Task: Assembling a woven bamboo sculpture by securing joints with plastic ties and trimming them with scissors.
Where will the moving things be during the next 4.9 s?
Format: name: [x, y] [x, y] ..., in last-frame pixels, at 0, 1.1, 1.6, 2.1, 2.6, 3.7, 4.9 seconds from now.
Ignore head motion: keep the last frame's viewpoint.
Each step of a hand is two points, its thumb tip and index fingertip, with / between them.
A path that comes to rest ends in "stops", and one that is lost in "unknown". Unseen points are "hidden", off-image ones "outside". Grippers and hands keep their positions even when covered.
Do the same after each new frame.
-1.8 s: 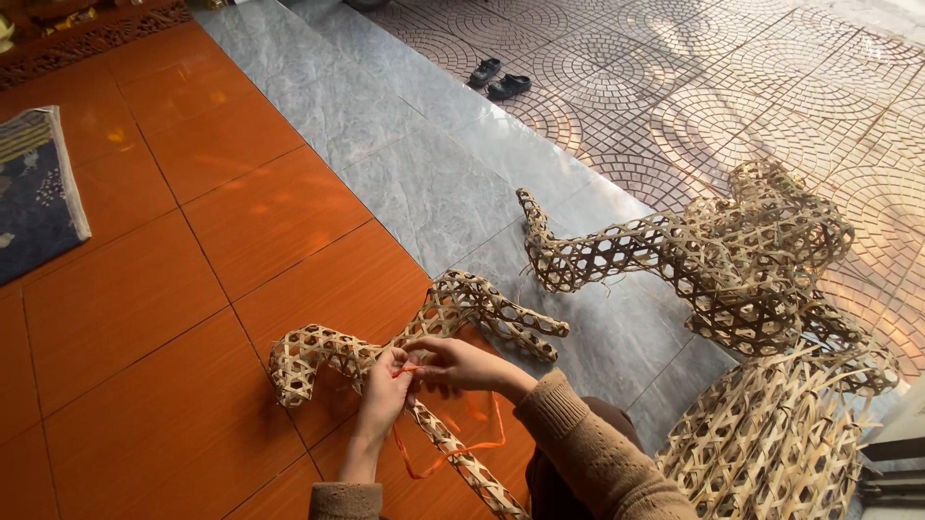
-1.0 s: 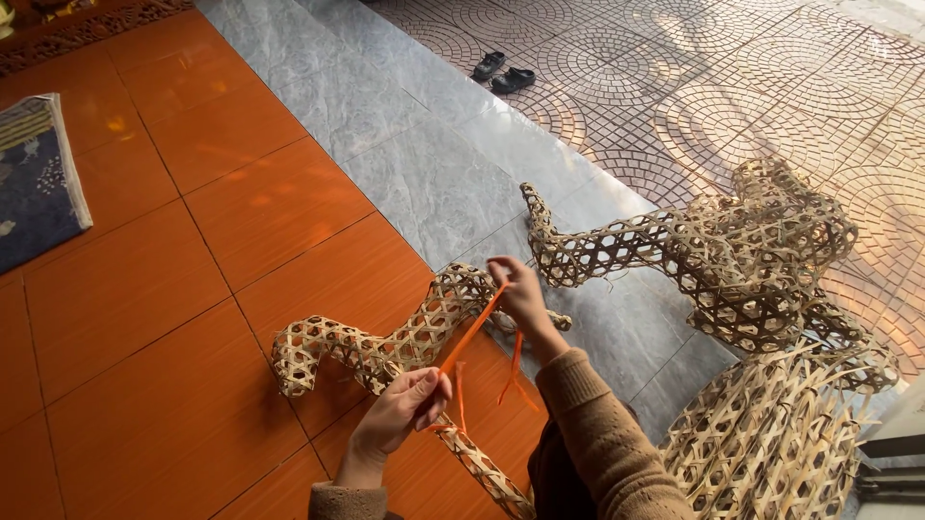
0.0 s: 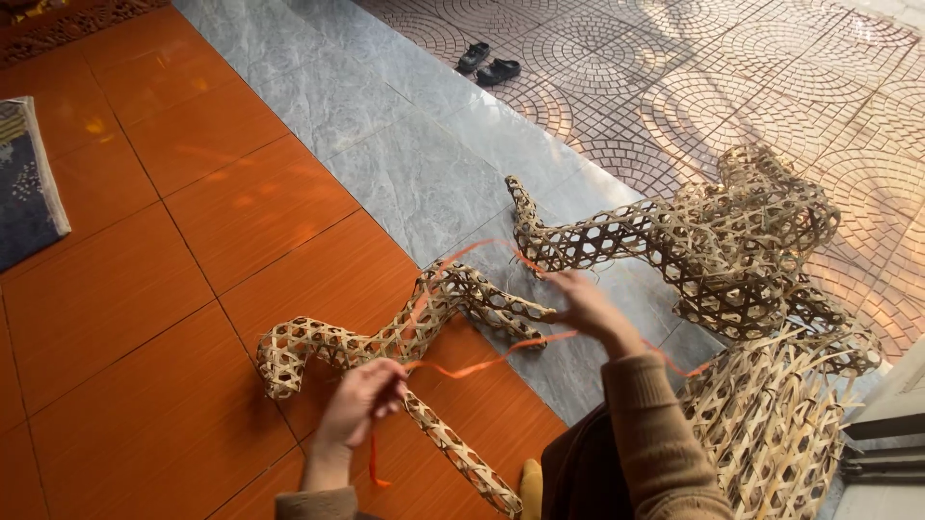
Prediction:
small woven bamboo horse: [397, 338] [397, 338] [397, 338] [397, 338] [397, 338] [415, 353] [467, 389]
orange plastic tie strip: [455, 260] [479, 330] [481, 321] [530, 321] [496, 299] [517, 335] [555, 394]
spare orange plastic strips: [520, 347] [568, 345] [586, 371] [611, 348] stops
left hand: [393, 369]/[405, 378] [422, 371]/[424, 387] [402, 369]/[413, 374] [428, 373]/[432, 389] [387, 394]/[382, 396] [393, 380]/[395, 395] [433, 438]/[441, 431]
right hand: [546, 323]/[540, 276] [544, 281]/[556, 290] [599, 335]/[596, 294] [436, 372]/[439, 368] [456, 347]/[452, 343] [440, 379]/[438, 379] [453, 439]/[458, 436]

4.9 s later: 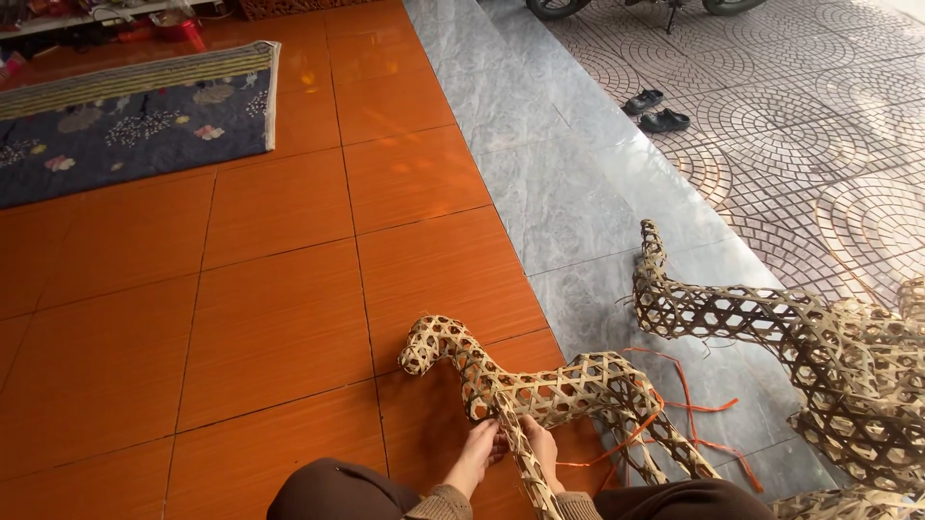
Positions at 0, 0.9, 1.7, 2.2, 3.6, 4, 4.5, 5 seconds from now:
small woven bamboo horse: [543, 393] [544, 384] [540, 372] [545, 379] [554, 387] stops
orange plastic tie strip: [629, 438] [636, 440] [617, 422] [639, 426] [603, 383] [614, 391] [606, 392] [600, 385]
left hand: [497, 423]/[503, 421] [496, 427]/[500, 413] [498, 421]/[499, 415] [500, 412]/[503, 414] [527, 413]/[520, 410] [520, 411]/[523, 410] [501, 406]/[504, 416] [515, 402]/[515, 415]
right hand: [513, 432]/[518, 433] [527, 418]/[531, 417] [507, 394]/[505, 391] [517, 404]/[512, 402] [530, 409]/[532, 416] [539, 415]/[522, 406] [543, 409]/[538, 415] [534, 402]/[529, 410]

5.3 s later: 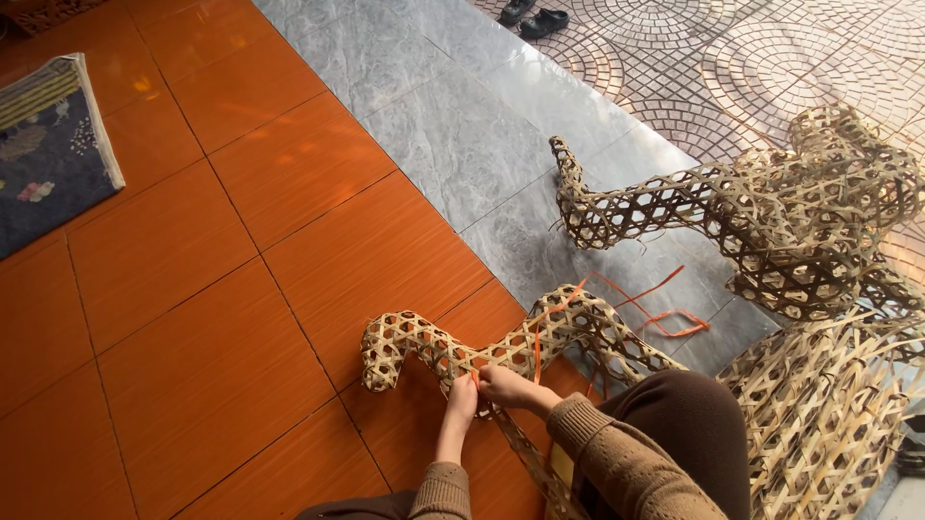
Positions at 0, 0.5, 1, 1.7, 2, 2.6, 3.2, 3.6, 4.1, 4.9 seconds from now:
small woven bamboo horse: [506, 352] [505, 344] [497, 355] [511, 347] [511, 342] [512, 341] [513, 340] [513, 340] [514, 338] [484, 353]
orange plastic tie strip: [538, 339] [535, 335] [549, 278] [490, 306] [489, 309] [492, 312] [486, 312] [495, 316] [482, 305] [459, 288]
left hand: [474, 378]/[479, 388] [473, 375]/[477, 381] [488, 386]/[486, 380] [476, 381]/[478, 374] [476, 384]/[463, 370] [480, 383]/[479, 381] [477, 387]/[481, 389] [479, 384]/[479, 381] [472, 384]/[479, 384] [460, 368]/[467, 374]
right hand: [477, 384]/[481, 394] [476, 378]/[483, 379] [525, 327]/[524, 318] [473, 382]/[474, 385] [473, 381]/[486, 390] [476, 378]/[481, 382] [488, 381]/[487, 391] [479, 380]/[485, 381] [487, 364]/[480, 370] [634, 337]/[631, 321]

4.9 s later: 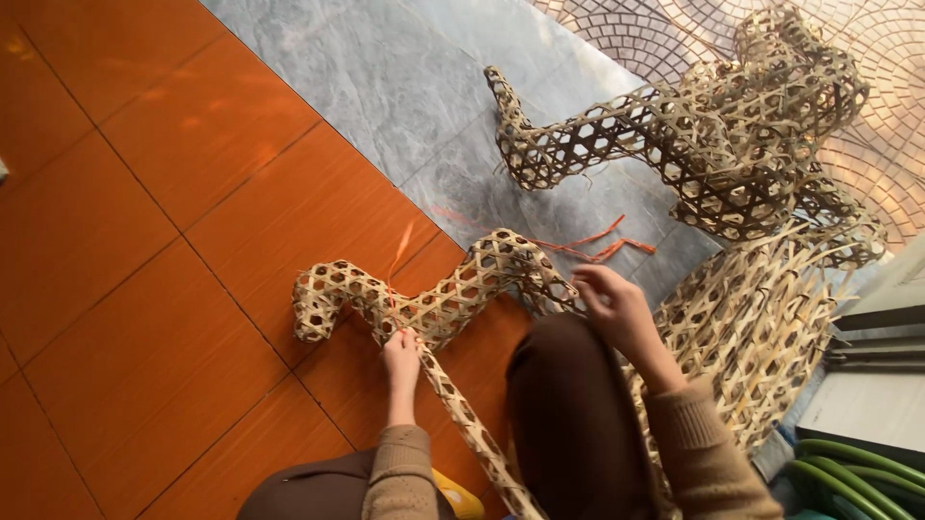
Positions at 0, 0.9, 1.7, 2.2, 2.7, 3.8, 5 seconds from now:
orange plastic tie strip: [402, 248] [421, 259] [404, 264] [379, 268] [367, 279] [363, 285] [453, 270]
gold-handled scissors: hidden hidden [623, 369] [431, 359] [413, 359] [454, 378] [447, 406]
left hand: [413, 330]/[420, 335] [398, 319]/[399, 326] [384, 311]/[386, 320] [373, 316]/[371, 327] [368, 317]/[374, 324] [363, 294]/[370, 300] [393, 325]/[346, 337]
right hand: [574, 285]/[571, 269] [570, 355]/[574, 350] [608, 349]/[611, 359] [452, 376]/[450, 353] [429, 381]/[447, 351] [455, 372]/[456, 371] [467, 194]/[445, 206]

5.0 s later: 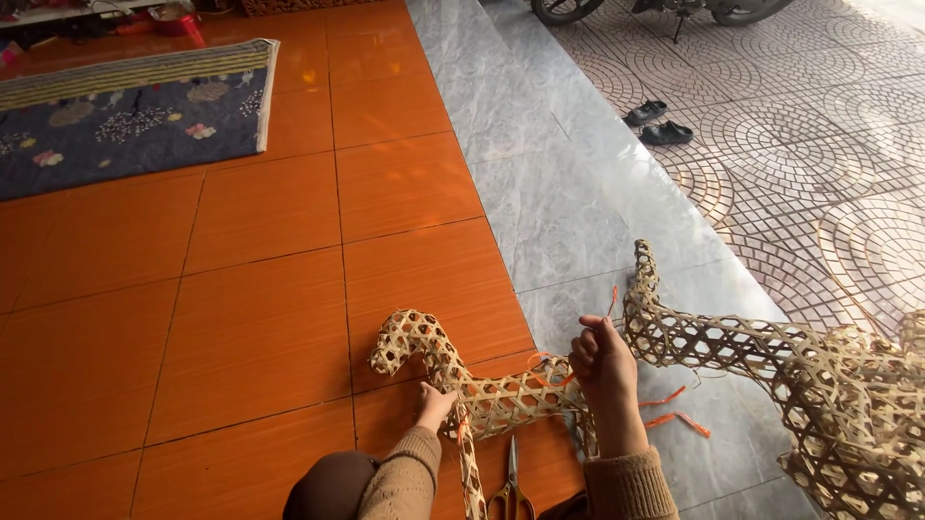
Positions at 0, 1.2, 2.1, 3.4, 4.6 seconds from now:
small woven bamboo horse: [506, 400] [510, 310] [496, 315] [485, 310] [494, 302]
orange plastic tie strip: [564, 373] [569, 332] [555, 338] [551, 341] [521, 327]
left hand: [464, 395]/[419, 382] [462, 330]/[444, 305] [470, 318]/[468, 328] [450, 294]/[464, 314] [480, 306]/[494, 298]
right hand: [606, 318]/[584, 318] [480, 324]/[485, 338] [458, 348]/[462, 369] [464, 365]/[474, 347] [531, 330]/[533, 333]

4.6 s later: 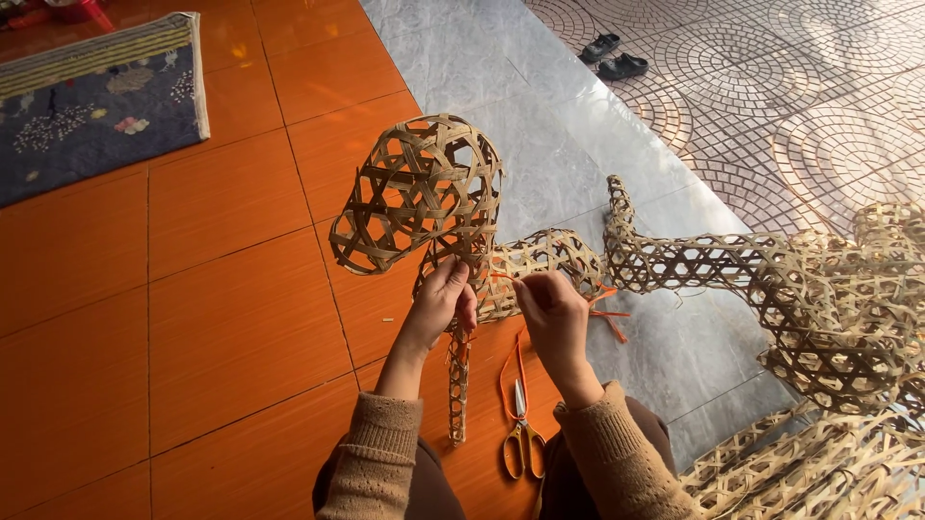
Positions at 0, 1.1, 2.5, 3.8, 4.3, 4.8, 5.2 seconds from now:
small woven bamboo horse: [477, 260] [509, 264] [509, 263] [493, 262] [498, 261] [496, 261] [492, 257]
orange plastic tie strip: [509, 280] [517, 372] [514, 392] [511, 283] [508, 382] [507, 376] [503, 376]
left hand: [463, 266]/[476, 257] [485, 271]/[506, 268] [490, 270]/[497, 274] [478, 268]/[487, 274] [490, 272]/[498, 274] [480, 277]/[489, 269] [463, 273]/[465, 266]
right hand: [519, 282]/[522, 284] [489, 285]/[478, 277] [495, 294]/[501, 277] [509, 287]/[499, 268] [501, 283]/[504, 291] [492, 278]/[479, 280] [487, 271]/[486, 288]

